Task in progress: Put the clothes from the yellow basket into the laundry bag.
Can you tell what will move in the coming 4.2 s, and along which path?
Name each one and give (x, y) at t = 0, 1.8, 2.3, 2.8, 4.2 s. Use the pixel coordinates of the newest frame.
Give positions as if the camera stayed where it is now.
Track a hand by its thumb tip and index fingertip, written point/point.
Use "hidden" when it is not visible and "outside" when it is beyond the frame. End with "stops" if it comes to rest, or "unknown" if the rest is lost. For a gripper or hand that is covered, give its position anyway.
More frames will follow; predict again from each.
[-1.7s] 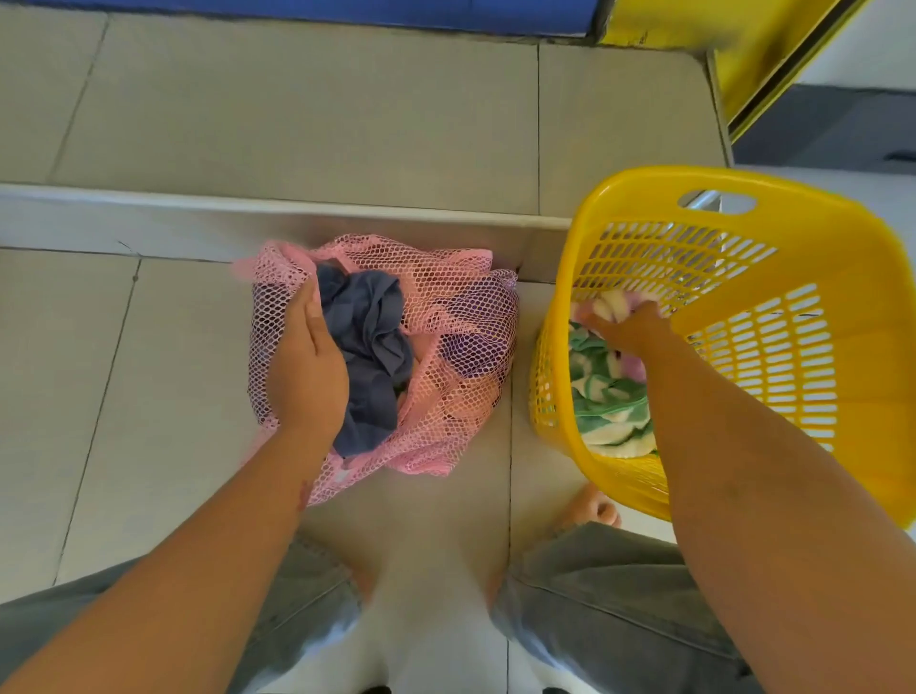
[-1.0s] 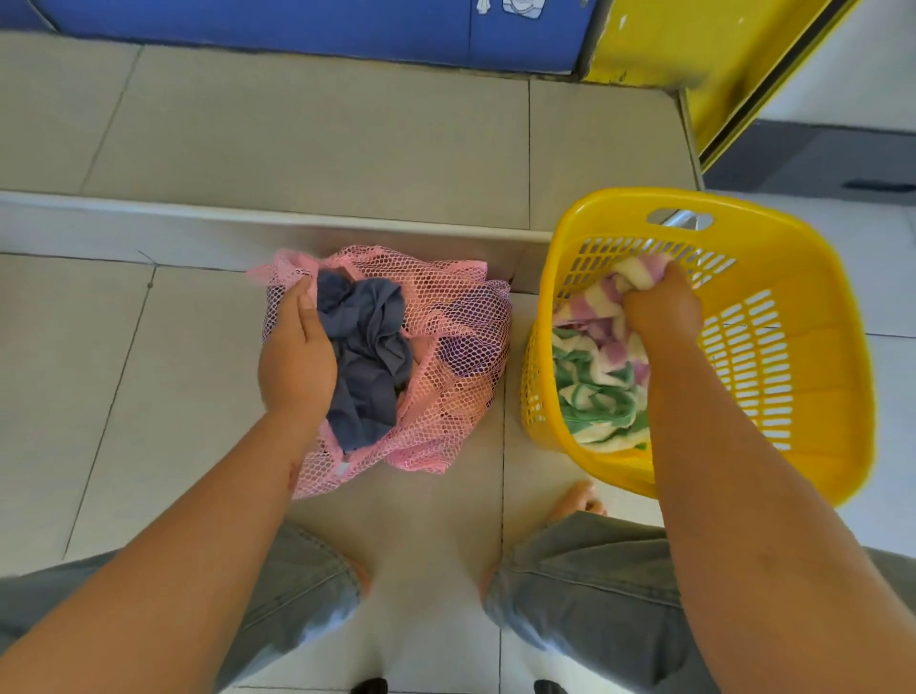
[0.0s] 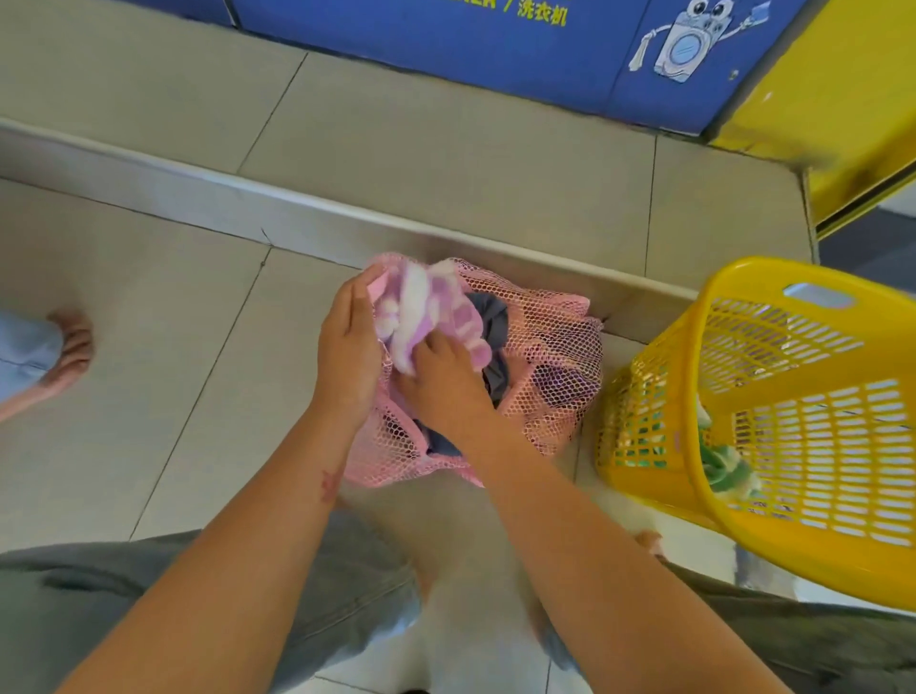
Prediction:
pink mesh laundry bag: (487, 379) (513, 372) (515, 384) (484, 413) (484, 379)
purple and white striped towel: (426, 315) (433, 340) (433, 340) (433, 340) hidden
green and white striped towel: (723, 465) hidden (745, 390) (567, 279) (464, 339)
left hand: (359, 290)/(387, 271) (440, 311)/(439, 302) (426, 308)/(430, 302) (364, 296)/(374, 294) (398, 316)/(413, 315)

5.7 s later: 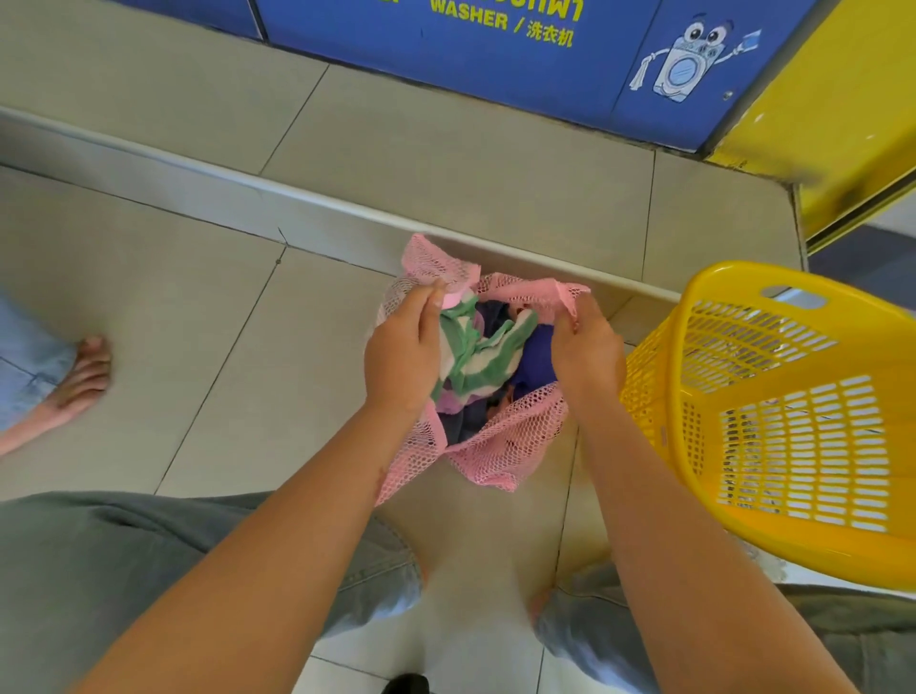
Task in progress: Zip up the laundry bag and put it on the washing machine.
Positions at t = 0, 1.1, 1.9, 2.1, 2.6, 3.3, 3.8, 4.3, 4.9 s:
pink mesh laundry bag: (487, 379) (474, 392) (479, 386) (481, 378) (478, 400) (470, 403) (464, 401) (466, 396) (475, 404)
left hand: (433, 293)/(441, 282) (454, 345)/(449, 346) (484, 379)/(485, 380) (488, 402)/(491, 402) (475, 282)/(440, 287) (466, 291)/(443, 291) (459, 273)/(447, 291) (444, 256)/(440, 262) (494, 319)/(452, 325)
right hand: (569, 311)/(568, 309) (513, 336)/(509, 340) (475, 277)/(471, 319) (490, 323)/(483, 328) (492, 370)/(480, 344) (486, 314)/(490, 318) (459, 297)/(457, 295) (487, 310)/(484, 308) (504, 341)/(506, 347)

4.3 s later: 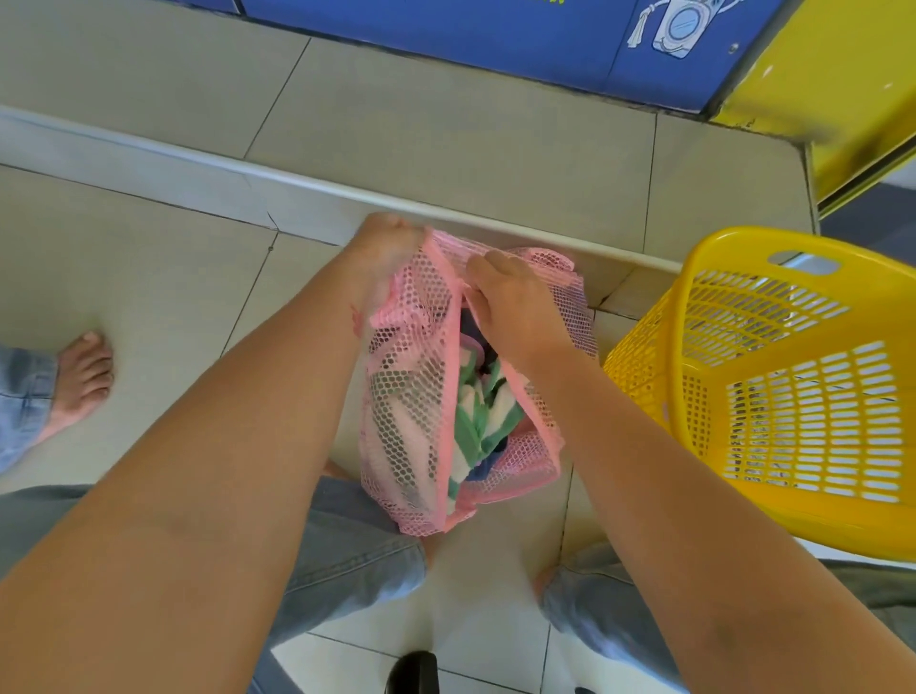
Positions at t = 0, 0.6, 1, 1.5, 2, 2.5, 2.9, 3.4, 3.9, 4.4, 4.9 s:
pink mesh laundry bag: (461, 379) (472, 387) (461, 344) (466, 355) (458, 324) (449, 340) (433, 336) (438, 334) (508, 165) (577, 9) (564, 89)
green and white striped towel: (475, 415) (475, 415) (475, 415) (475, 415) (475, 415) (475, 415) (475, 415) (413, 273) (503, 27) outside (561, 21)
left hand: (433, 234)/(429, 241) (488, 298)/(446, 306) (393, 178)/(390, 188) (468, 337)/(452, 350) (392, 205)/(393, 226) (393, 281)/(361, 266) (390, 292)/(331, 272) (366, 289)/(350, 293) (391, 23)/(370, 38) outside (551, 112)/(540, 17)
right hand: (480, 290)/(476, 288) (498, 321)/(500, 327) (501, 333)/(497, 332) (499, 350)/(501, 356) (491, 394)/(483, 386) (494, 351)/(531, 332) (481, 327)/(548, 314) (495, 303)/(514, 285) (611, 124)/(629, 102) outside (598, 109)/(676, 51)

